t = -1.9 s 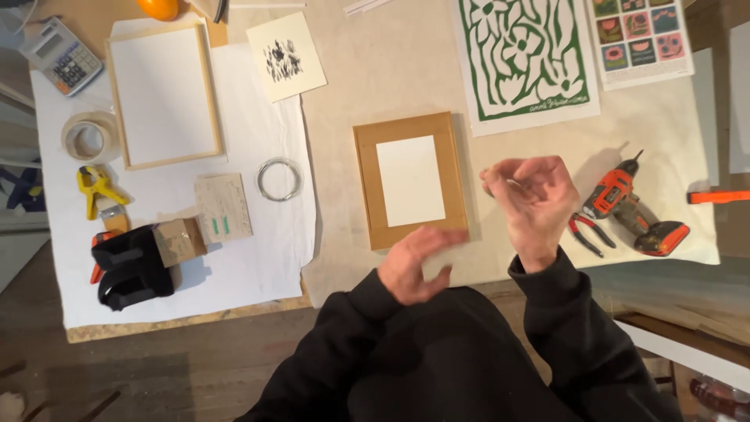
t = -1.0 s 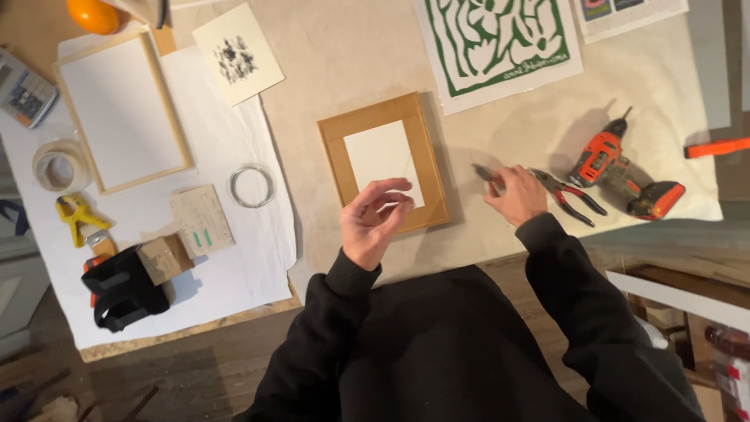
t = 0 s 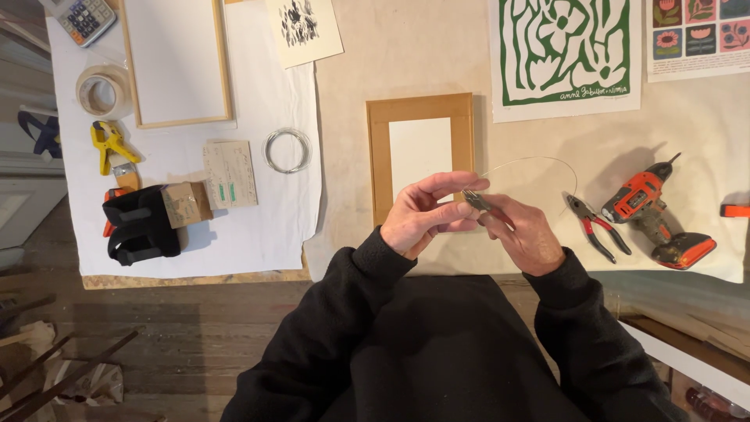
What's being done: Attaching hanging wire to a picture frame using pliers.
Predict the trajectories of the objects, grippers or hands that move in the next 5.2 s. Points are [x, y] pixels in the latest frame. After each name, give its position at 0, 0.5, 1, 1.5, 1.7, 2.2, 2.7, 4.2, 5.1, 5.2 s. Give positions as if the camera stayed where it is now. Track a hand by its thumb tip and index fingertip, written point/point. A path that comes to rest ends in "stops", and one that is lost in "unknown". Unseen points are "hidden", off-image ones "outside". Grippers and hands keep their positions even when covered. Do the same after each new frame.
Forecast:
cut length of silver wire: [545, 157] [554, 160] [558, 160] hidden hidden hidden [534, 239] [560, 274] [578, 264] [587, 270]
small red-handled wire cutters: [490, 210] [488, 212] [486, 211] [473, 197] [467, 202] [462, 222] [459, 214] [453, 208] [463, 230] [467, 238]
left hand: [466, 207]/[471, 177] [467, 205]/[475, 174] [468, 202]/[474, 171] [498, 215]/[499, 205] [488, 219]/[496, 194] [473, 241]/[469, 247] [474, 228]/[472, 236] [473, 215]/[466, 229] [482, 242]/[468, 258] [487, 252]/[468, 269]
right hand: [479, 215]/[471, 203] [479, 214]/[471, 204] [476, 216]/[471, 210] [520, 199]/[484, 165] [518, 193]/[477, 185] [488, 188]/[485, 179] [498, 192]/[492, 188] [521, 180]/[516, 160] [532, 191]/[526, 183] [541, 180]/[523, 179]

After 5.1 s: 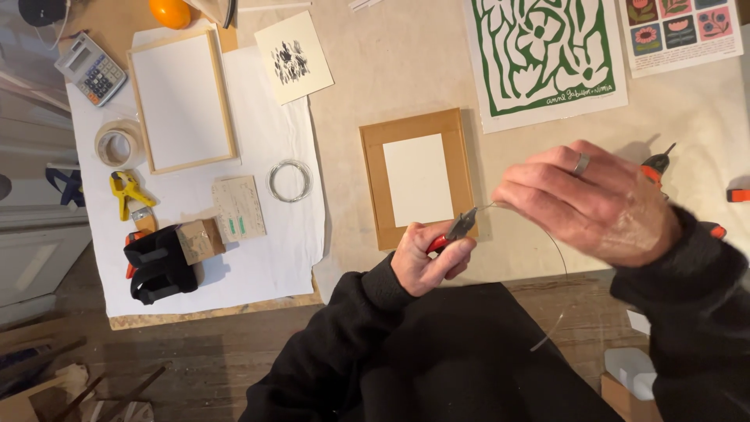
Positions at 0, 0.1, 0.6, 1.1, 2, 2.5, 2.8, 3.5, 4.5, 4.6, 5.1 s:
cut length of silver wire: [562, 258] [570, 262] [582, 262] hidden hidden [612, 335] [582, 285] [591, 335] hidden hidden [620, 346]
small red-handled wire cutters: [451, 236] [455, 242] [459, 254] [460, 247] [458, 241] [460, 241] [463, 246] [458, 245] [462, 249] stops
left hand: [471, 245]/[459, 262] [475, 254]/[459, 272] [483, 269]/[477, 278] [483, 261]/[470, 272] [479, 256]/[468, 263] [480, 255]/[471, 265] [484, 262]/[466, 271] [480, 258]/[463, 270] [482, 265]/[464, 275] [483, 266]/[468, 280] [484, 267]/[470, 281]
right hand: [510, 191]/[501, 184] [516, 180]/[497, 181] [526, 214]/[531, 196] [510, 221]/[503, 215] [510, 251]/[504, 232] [518, 228]/[510, 213] [514, 234]/[509, 235] [511, 227]/[513, 207] [509, 238]/[515, 221] [521, 244]/[510, 218] [537, 231]/[517, 223]

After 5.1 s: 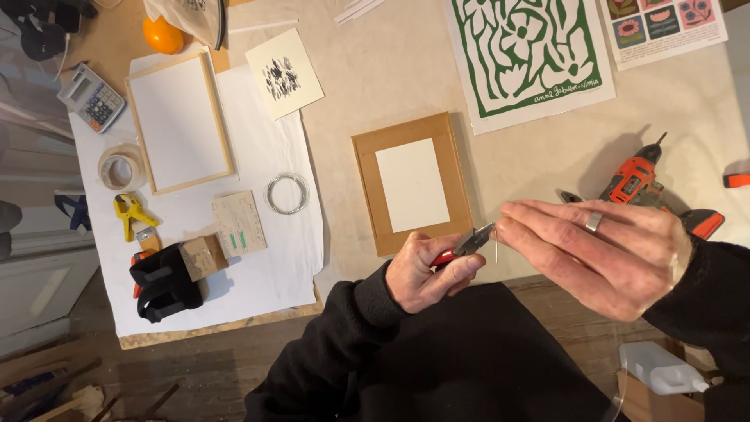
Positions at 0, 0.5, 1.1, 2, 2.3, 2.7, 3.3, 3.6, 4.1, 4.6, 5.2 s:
cut length of silver wire: [616, 334] [606, 305] [590, 321] [598, 295] [620, 312] [615, 318] [609, 326] [602, 322] [598, 314] [595, 308] [597, 316]
left hand: [479, 263]/[467, 278] [482, 265]/[465, 276] [478, 254]/[463, 272] [481, 260]/[460, 271] [479, 261]/[468, 274] [482, 264]/[465, 277] [478, 256]/[461, 274] [477, 254]/[460, 272] [480, 256]/[461, 267] [477, 253]/[473, 262] [484, 253]/[472, 265]
right hand: [527, 224]/[505, 217] [513, 229]/[510, 240] [510, 220]/[509, 204] [511, 241]/[512, 252] [504, 242]/[510, 223] [511, 234]/[511, 230] [513, 226]/[509, 202] [513, 220]/[509, 203] [510, 235]/[504, 227] [504, 225]/[507, 210] [516, 217]/[509, 227]

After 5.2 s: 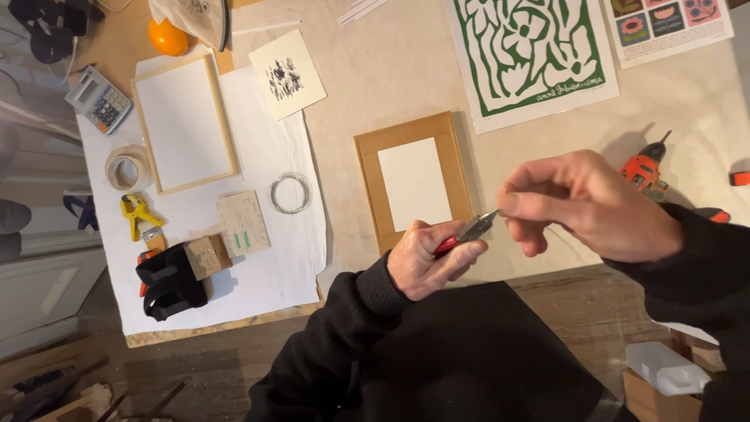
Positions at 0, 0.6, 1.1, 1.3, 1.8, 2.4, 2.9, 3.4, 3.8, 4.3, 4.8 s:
cut length of silver wire: [596, 311] [599, 320] [579, 293] [596, 316] [570, 314] [602, 320] [604, 317] [601, 274] [599, 246] [614, 252] [576, 235]
small red-handled wire cutters: [462, 237] [457, 232] [456, 235] [461, 237] [460, 237] [458, 233] [461, 235] [459, 234] [455, 221] [478, 238] [489, 229]
left hand: [482, 250]/[470, 262] [476, 244]/[466, 261] [475, 246]/[464, 262] [481, 251]/[478, 260] [481, 248]/[467, 265] [480, 245]/[463, 264] [482, 247]/[468, 264] [481, 244]/[473, 264] [416, 212]/[477, 219] [443, 216]/[451, 206] [448, 204]/[449, 191]
right hand: [512, 212]/[506, 223] [516, 207]/[509, 189] [510, 228]/[497, 233] [503, 237]/[501, 207] [509, 214]/[511, 199] [513, 207]/[517, 194] [516, 207]/[511, 191] [546, 193]/[502, 184] [445, 218]/[428, 226] [469, 247]/[488, 272] [482, 233]/[480, 242]

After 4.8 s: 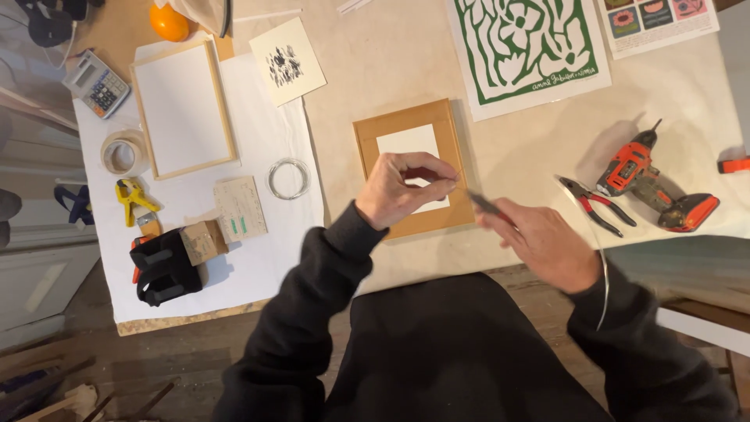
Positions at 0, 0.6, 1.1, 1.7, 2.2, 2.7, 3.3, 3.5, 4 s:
cut length of silver wire: [580, 213] [496, 35] [490, 36] [486, 48] [481, 37] [492, 47] [524, 74] [503, 80] [511, 93]
small red-handled wire cutters: [493, 211] [486, 180] [483, 174] [485, 183] [479, 194] [479, 195] [495, 208] [496, 208] [502, 208]
left hand: [453, 186]/[454, 173] [467, 167]/[458, 162] [468, 164]/[462, 158] [473, 179]/[463, 147] [467, 189]/[470, 165] [465, 193]/[468, 160] [484, 205]/[487, 168] [487, 202]/[489, 168] [482, 179]/[488, 172]
right hand: [487, 215]/[484, 225] [479, 179]/[474, 170] [474, 178]/[487, 179] [476, 191]/[488, 197] [470, 203]/[484, 207] [469, 204]/[487, 209] [466, 202]/[488, 236] [465, 201]/[489, 236] [485, 206]/[498, 231]

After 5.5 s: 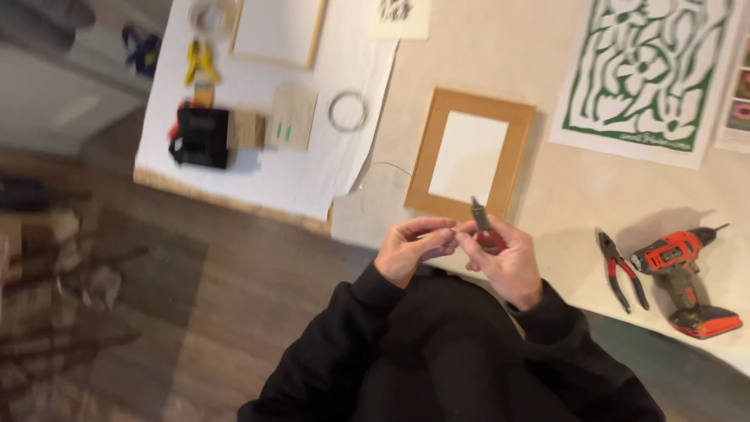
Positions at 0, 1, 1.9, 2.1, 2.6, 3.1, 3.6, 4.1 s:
cut length of silver wire: [396, 168] [222, 356] [283, 245] [374, 211] [459, 194] [512, 192] [503, 185] [549, 233]
small red-handled wire cutters: [486, 227] [301, 262] [544, 232] [576, 227] [567, 229] stops
larger red-and-black pliers: [620, 268] [620, 268] [620, 268] [620, 268] [610, 245] [589, 273] [607, 312] [545, 263]
left hand: [448, 234]/[448, 224] [270, 342]/[272, 337] [360, 271]/[361, 262] [457, 260]/[458, 249] [524, 260]/[523, 249] [514, 252]/[516, 241] [493, 255]/[497, 244] [487, 264]/[495, 254]
right hand: [458, 236]/[460, 231] [301, 261]/[318, 267] [541, 234]/[552, 228] [563, 229]/[583, 221] [595, 268]/[619, 253] [592, 276]/[588, 280] [612, 304]/[608, 271] [505, 254]/[509, 250]

